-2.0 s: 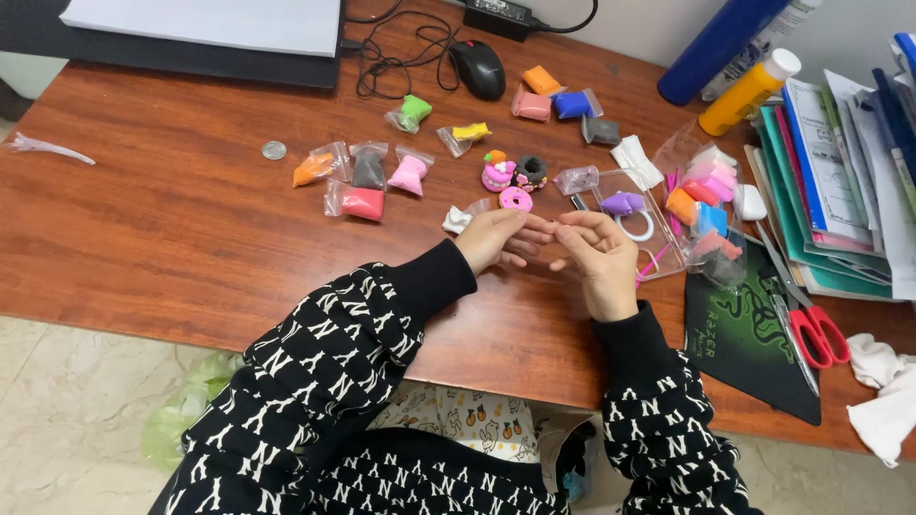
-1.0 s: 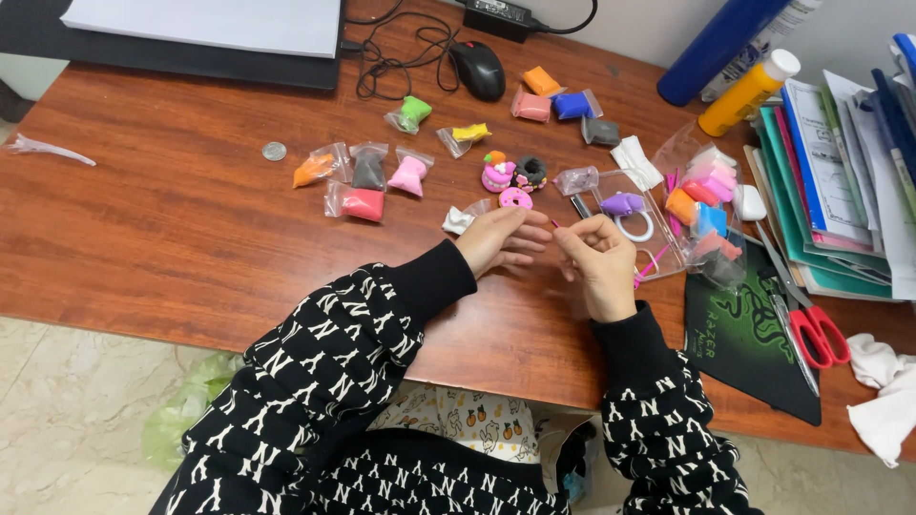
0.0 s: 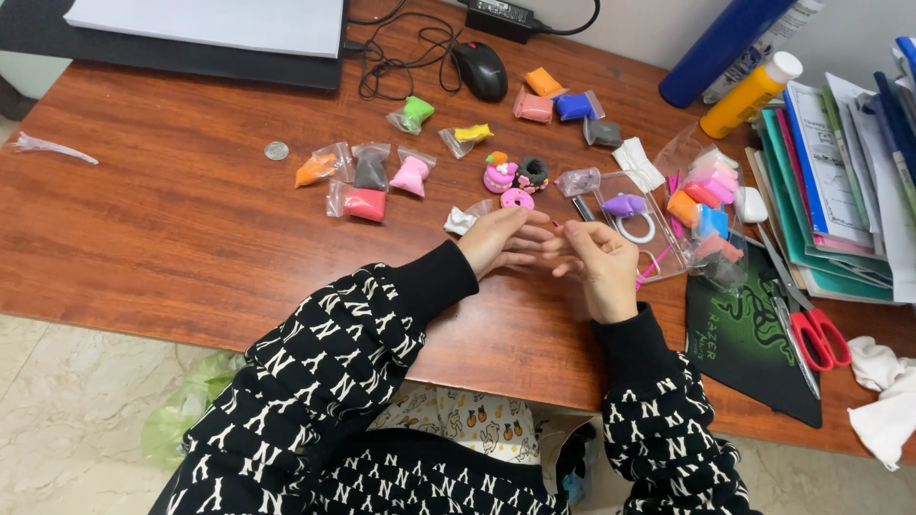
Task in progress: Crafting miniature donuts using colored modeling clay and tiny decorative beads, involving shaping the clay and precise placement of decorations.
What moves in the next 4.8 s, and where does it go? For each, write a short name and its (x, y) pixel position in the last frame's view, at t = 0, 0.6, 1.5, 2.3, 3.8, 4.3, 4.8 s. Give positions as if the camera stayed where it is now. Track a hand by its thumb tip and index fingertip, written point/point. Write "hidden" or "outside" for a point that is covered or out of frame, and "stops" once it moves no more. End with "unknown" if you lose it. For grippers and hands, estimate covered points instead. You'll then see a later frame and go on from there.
left hand: (526, 209)/(549, 217) (521, 204)/(545, 210) (514, 197)/(539, 208) (511, 196)/(535, 204) (480, 158)/(546, 169) (497, 172)/(555, 189) (480, 157)/(521, 166)
right hand: (569, 224)/(559, 229) (560, 228)/(554, 212) (562, 222)/(552, 230) (552, 235)/(550, 229) (510, 263)/(514, 205) (508, 247)/(510, 223) (550, 226)/(562, 217)

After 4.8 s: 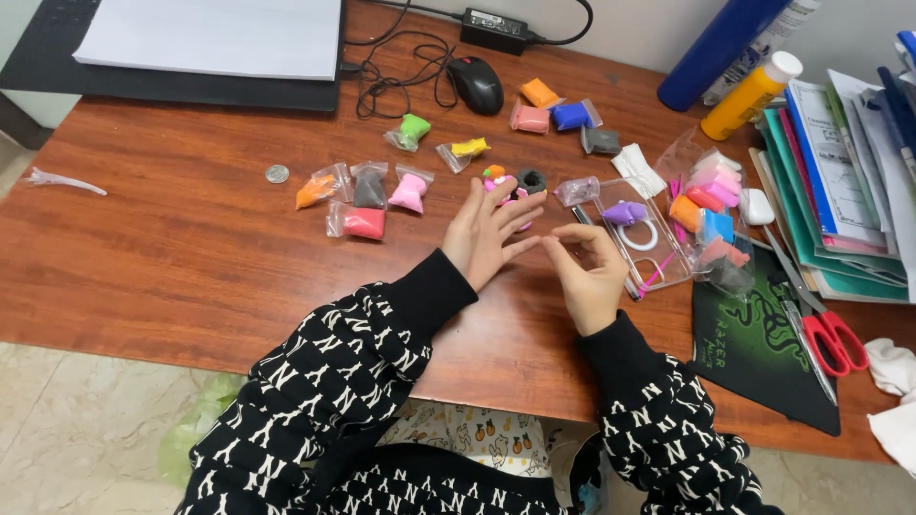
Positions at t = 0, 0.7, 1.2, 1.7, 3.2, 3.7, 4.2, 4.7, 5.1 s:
bag of yellow clay: (467, 150) (467, 150) (467, 150) (476, 146) (541, 223) (534, 227) (533, 231) (496, 184) (475, 173)
tiny white clay ball: (547, 239) (537, 244) (530, 247) hidden hidden hidden hidden (516, 243) (516, 243)
small pinch of yellow clay: hidden hidden hidden hidden hidden hidden hidden (586, 222) (568, 224)
left hand: (474, 174)/(516, 179) (463, 171)/(504, 171) (423, 145)/(453, 137) (464, 158)/(476, 143) (552, 224)/(544, 198) (546, 230)/(538, 209) (551, 235)/(538, 217) (505, 179)/(490, 160) (459, 154)/(450, 143)
right hand: (547, 239)/(559, 230) (551, 233)/(544, 226) (527, 250)/(535, 224) (522, 260)/(516, 256) (572, 229)/(565, 222) (548, 240)/(557, 221) (552, 237)/(562, 233) (589, 223)/(591, 217) (565, 230)/(569, 212)

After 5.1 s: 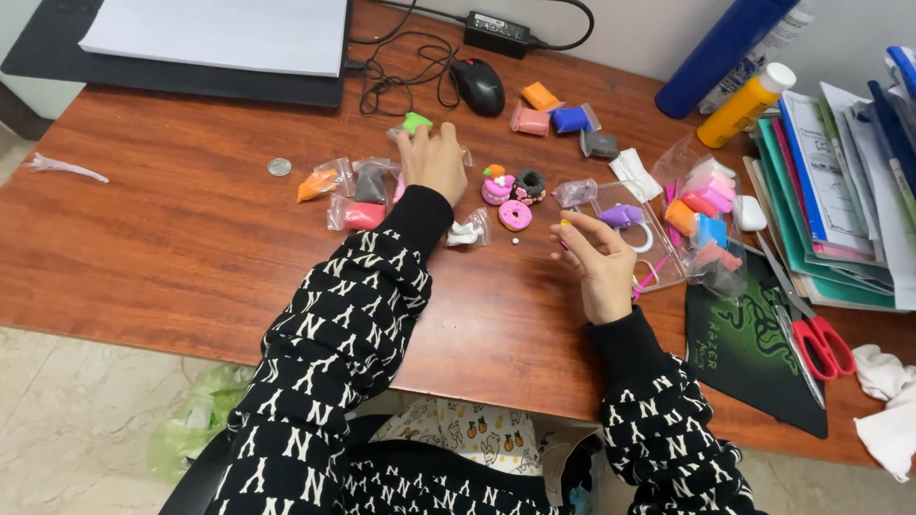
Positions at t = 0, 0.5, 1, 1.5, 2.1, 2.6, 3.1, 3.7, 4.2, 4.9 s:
bag of yellow clay: (475, 170) (449, 155) stops
bag of white clay: (467, 232) (467, 232) (467, 232) (467, 232) (467, 232) (433, 207) (408, 200) stops
bag of light pink clay: (401, 186) (401, 186) (401, 186) (401, 186) (401, 186) (401, 186) (388, 169) stops
bag of dark gray clay: (369, 183) (369, 183) (369, 183) (369, 183) (369, 183) (369, 183) (352, 174) stops
small pinch of yellow clay: (565, 223) (564, 226) hidden hidden (545, 242) hidden hidden (541, 239) hidden hidden
left hand: (459, 153)/(451, 142) (539, 196)/(540, 187) (554, 239)/(554, 230) (542, 236)/(544, 233) (541, 242)/(542, 238) (494, 222)/(491, 226) (473, 230)/(471, 219) (511, 222)/(509, 218) (543, 240)/(544, 238) (539, 245)/(537, 238)
right hand: (563, 228)/(567, 212) (560, 231)/(564, 217) (543, 239)/(545, 221) (543, 238)/(545, 229) (546, 238)/(547, 240) (566, 233)/(561, 219) (560, 231)/(562, 223) (545, 239)/(548, 230) (539, 240)/(535, 230) (529, 247)/(529, 230)

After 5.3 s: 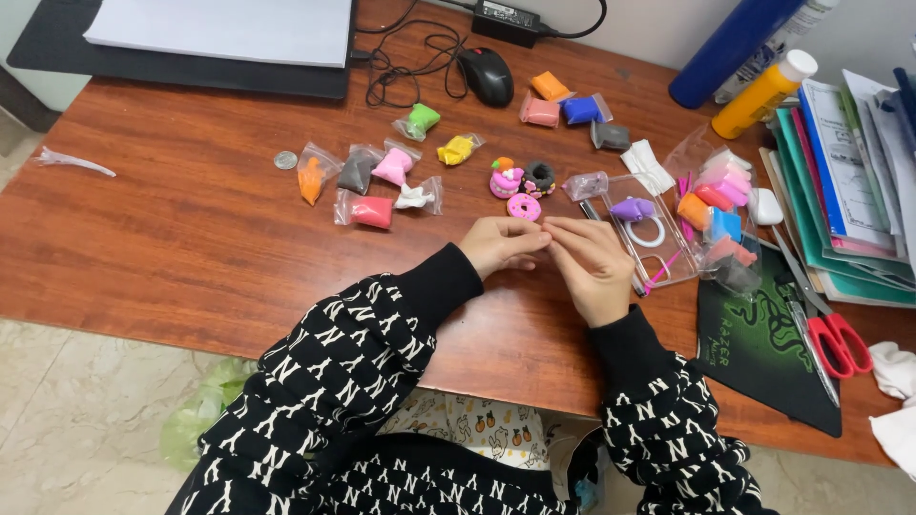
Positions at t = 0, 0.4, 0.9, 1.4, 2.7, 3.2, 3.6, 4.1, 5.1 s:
left hand: (549, 238)/(551, 233) (548, 239)/(544, 231) (543, 241)/(542, 233) (478, 208)/(476, 204) (477, 224)/(475, 215) (485, 219)/(477, 206) (487, 216)/(478, 202) stops
right hand: (545, 238)/(544, 226) (547, 239)/(547, 226) (547, 241)/(545, 238) (550, 235)/(549, 234) (560, 231)/(559, 222) (557, 237)/(556, 222) (567, 231)/(558, 229) (557, 240)/(553, 227) (559, 235)/(550, 227)

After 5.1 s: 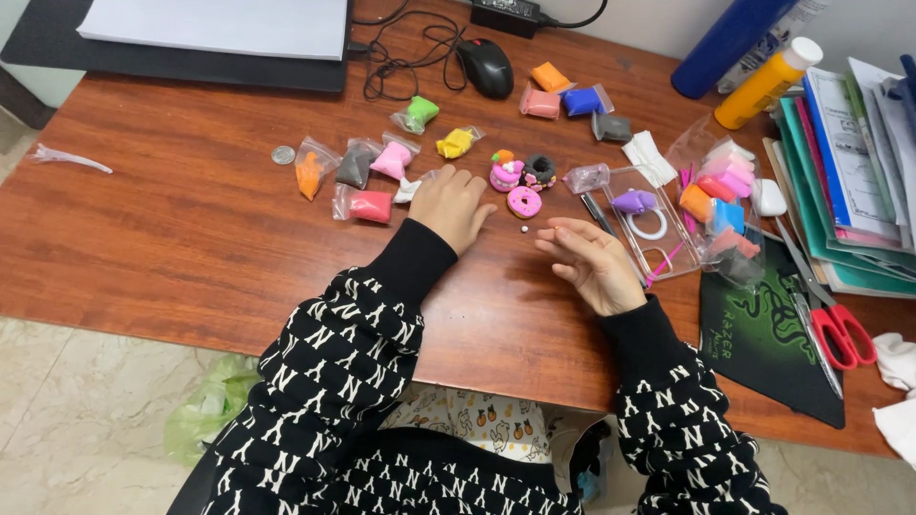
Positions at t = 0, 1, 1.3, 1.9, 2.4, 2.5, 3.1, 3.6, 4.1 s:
right hand: (559, 230)/(550, 222) (565, 229)/(562, 228) (569, 226)/(561, 234) (574, 219)/(567, 239) (577, 217)/(566, 238) (575, 218)/(567, 238) (575, 217)/(558, 233) (566, 224)/(551, 222) (558, 230)/(548, 225)

